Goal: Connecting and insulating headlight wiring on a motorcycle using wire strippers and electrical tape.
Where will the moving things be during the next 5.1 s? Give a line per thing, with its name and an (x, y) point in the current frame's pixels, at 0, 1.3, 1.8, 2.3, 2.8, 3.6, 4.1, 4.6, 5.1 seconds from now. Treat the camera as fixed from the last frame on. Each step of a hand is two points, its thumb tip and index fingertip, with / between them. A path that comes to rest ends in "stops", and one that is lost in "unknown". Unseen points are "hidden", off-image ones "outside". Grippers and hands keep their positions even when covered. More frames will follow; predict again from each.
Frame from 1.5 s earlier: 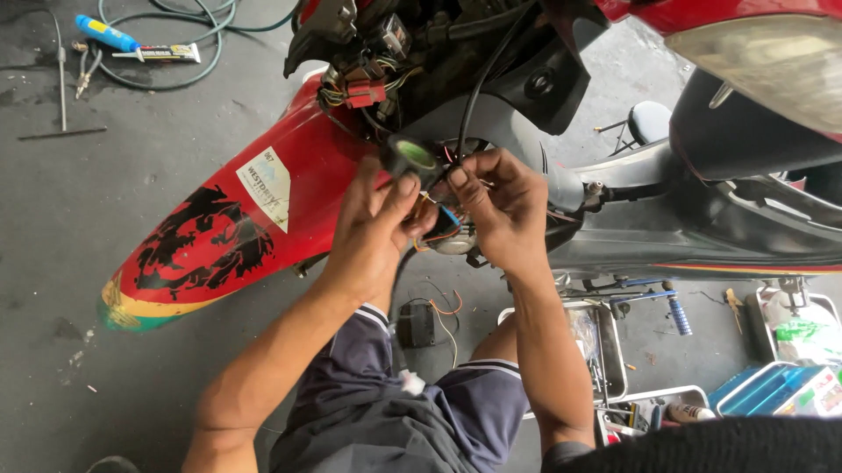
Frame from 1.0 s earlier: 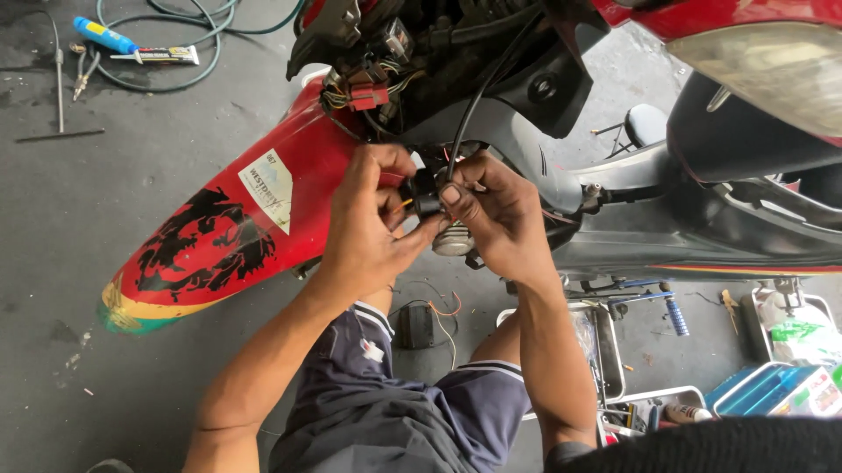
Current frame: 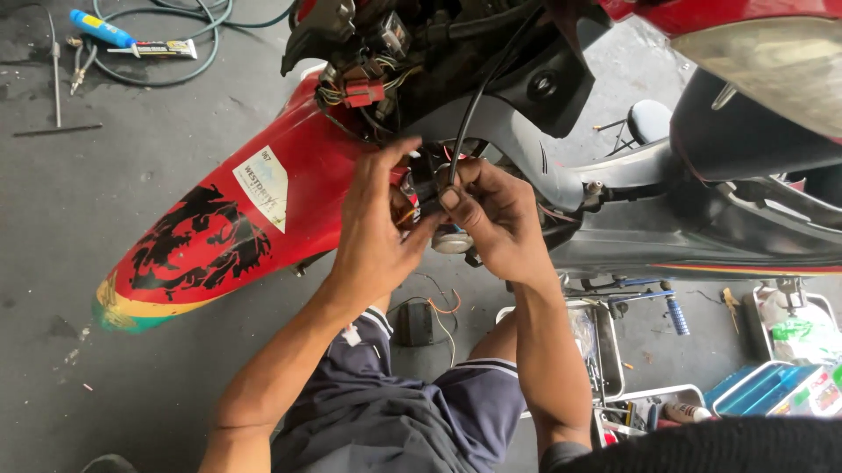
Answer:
black electrical tape roll: (424, 188) (408, 186) (455, 224) (485, 226) (567, 207) (626, 194) stops
wiring harness with relay and connectors: (439, 201) (440, 202) (444, 196) (458, 202) (459, 216) (440, 228) (437, 234) (436, 231) (429, 238)
left hand: (435, 211)/(412, 136) (425, 198)/(391, 139) (407, 227)/(426, 203) (463, 203)/(460, 189) (459, 206)/(465, 205) (445, 216)/(445, 198) (439, 226)/(443, 229) (436, 255)/(438, 241) (427, 250)/(435, 247)
right hand: (447, 192)/(444, 202) (445, 191)/(444, 200) (453, 189)/(452, 190) (466, 228)/(470, 201) (465, 233)/(456, 239) (603, 199)/(614, 184) (576, 211)/(584, 189) (478, 191)/(467, 180) (499, 184)/(496, 169)

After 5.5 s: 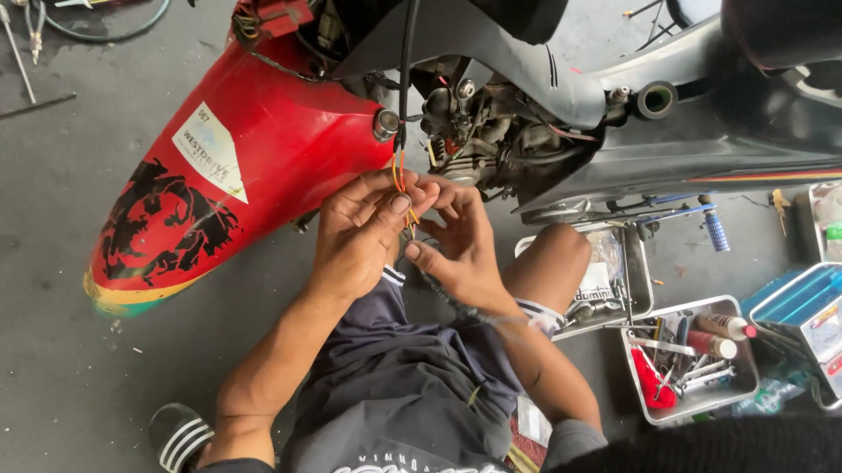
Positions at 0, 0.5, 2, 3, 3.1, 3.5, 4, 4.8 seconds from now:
black electrical tape roll: (655, 100) (655, 100) (655, 100) (530, 173) (441, 228) (385, 237) (391, 234) (354, 188)
wiring harness with relay and connectors: (404, 197) (406, 215) (423, 225) (387, 214) (388, 219) (395, 224) (393, 222) (397, 213)
left hand: (406, 200)/(413, 179) (405, 203)/(412, 176) (399, 218)/(410, 210) (384, 229)/(379, 215) (384, 229)/(377, 215) (390, 240)/(379, 231) (389, 237)/(384, 229) (392, 225)/(388, 218)
right hand: (405, 245)/(434, 206) (421, 221)/(410, 214) (447, 217)/(449, 211) (562, 176)/(554, 183) (465, 261)/(464, 234) (412, 254)/(416, 239) (412, 252)/(416, 235) (389, 210)/(383, 196)

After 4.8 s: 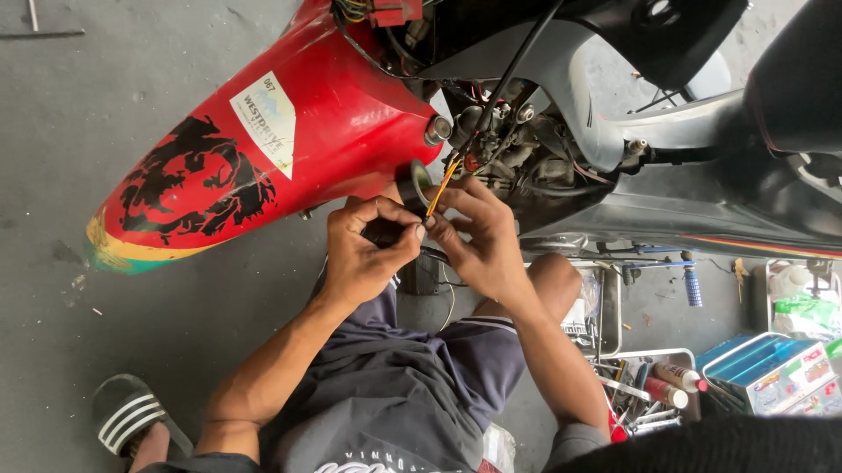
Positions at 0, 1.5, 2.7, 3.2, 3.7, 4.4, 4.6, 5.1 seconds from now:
black electrical tape roll: (416, 187) (436, 196) (457, 239) (437, 188) (471, 224) (421, 148) (475, 213) (445, 147)
left hand: (420, 228)/(418, 221) (431, 229)/(429, 235) (434, 224)/(428, 230) (438, 234)/(436, 239) (437, 236)/(433, 239) (432, 233)/(427, 240) (430, 237)/(425, 241) (429, 240)/(425, 245)
right hand: (424, 213)/(420, 199) (438, 223)/(444, 207) (533, 188)/(427, 147) (442, 213)/(440, 194) (459, 253)/(441, 144) (447, 177)/(424, 163) (468, 252)/(440, 128) (449, 180)/(448, 164)

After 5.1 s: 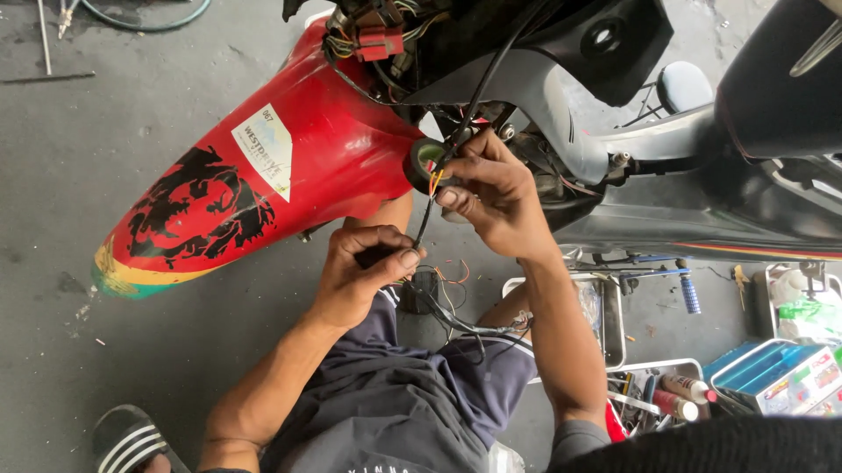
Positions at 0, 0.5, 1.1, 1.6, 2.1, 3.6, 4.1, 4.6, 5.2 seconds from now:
black electrical tape roll: (429, 164) (454, 191) (423, 164) (453, 205) (426, 153) (454, 195) (427, 147) (468, 210) (445, 139)
wiring harness with relay and connectors: (424, 226) (412, 223) (420, 203) (417, 204) (421, 194) (416, 196) (431, 193) (435, 198) (446, 192)
left hand: (420, 253)/(416, 258) (408, 243)/(405, 244) (411, 218)/(418, 213) (411, 218)/(421, 218) (411, 209)/(421, 221) (419, 195)/(417, 200) (422, 191)/(428, 210) (421, 202)/(421, 213) (438, 204)/(443, 222)
right hand: (435, 196)/(434, 181) (429, 220)/(432, 173) (435, 193)/(433, 175) (409, 225)/(426, 184) (437, 180)/(436, 173) (528, 185)/(422, 133) (448, 173)/(444, 164) (578, 187)/(427, 94) (464, 164)/(468, 145)

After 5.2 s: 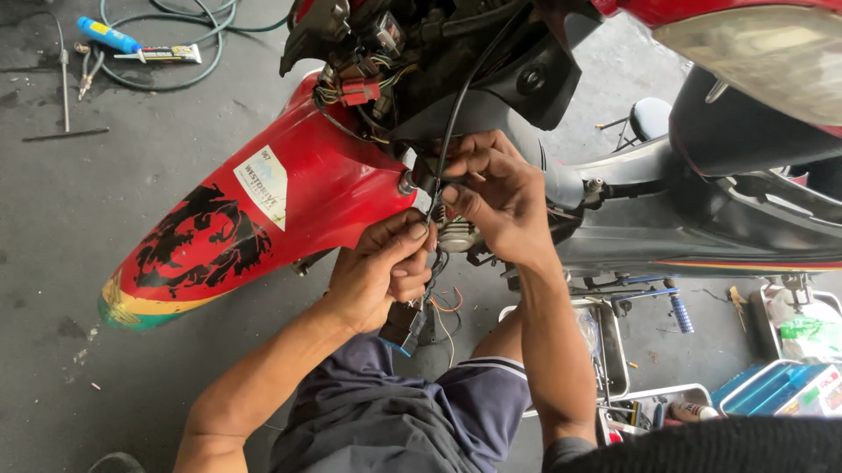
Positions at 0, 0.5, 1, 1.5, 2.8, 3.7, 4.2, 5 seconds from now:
black electrical tape roll: (426, 171) (449, 221) (450, 190) (409, 181) (465, 201) (467, 188) (463, 192) (469, 199)
wiring harness with relay and connectors: (430, 217) (424, 235) (429, 210) (431, 203) (430, 200) stops
left hand: (424, 228)/(430, 244) (415, 229)/(415, 246) (434, 203)/(439, 223) (431, 209)/(441, 225) (428, 212)/(428, 218) (436, 182)/(440, 186) (425, 214)/(393, 175) (408, 204)/(383, 184)
right hand: (444, 191)/(447, 175) (538, 197)/(448, 113) (438, 202)/(444, 190) (445, 171)/(416, 168) (429, 199)/(445, 182) (476, 193)/(463, 193) (467, 214)/(466, 200) (459, 207)/(459, 194)

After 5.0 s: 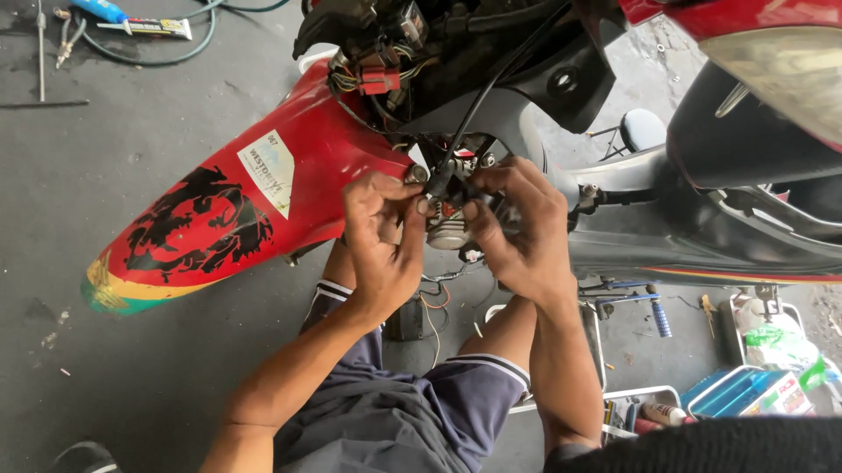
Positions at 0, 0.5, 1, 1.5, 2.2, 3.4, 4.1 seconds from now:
black electrical tape roll: (479, 200) (464, 200) (459, 200) (417, 165) (453, 196) (417, 165) (426, 169)
left hand: (414, 201)/(390, 179) (423, 192)/(437, 184) (418, 193)/(434, 168) (431, 189)/(428, 195) (429, 194)/(432, 199) (432, 204)/(440, 200) (426, 207)/(445, 220)
right hand: (468, 207)/(468, 194) (444, 199)/(461, 186) (435, 205)/(460, 187) (439, 174)/(434, 175) (440, 222)/(478, 114) (444, 170)/(421, 157) (453, 185)/(448, 172)

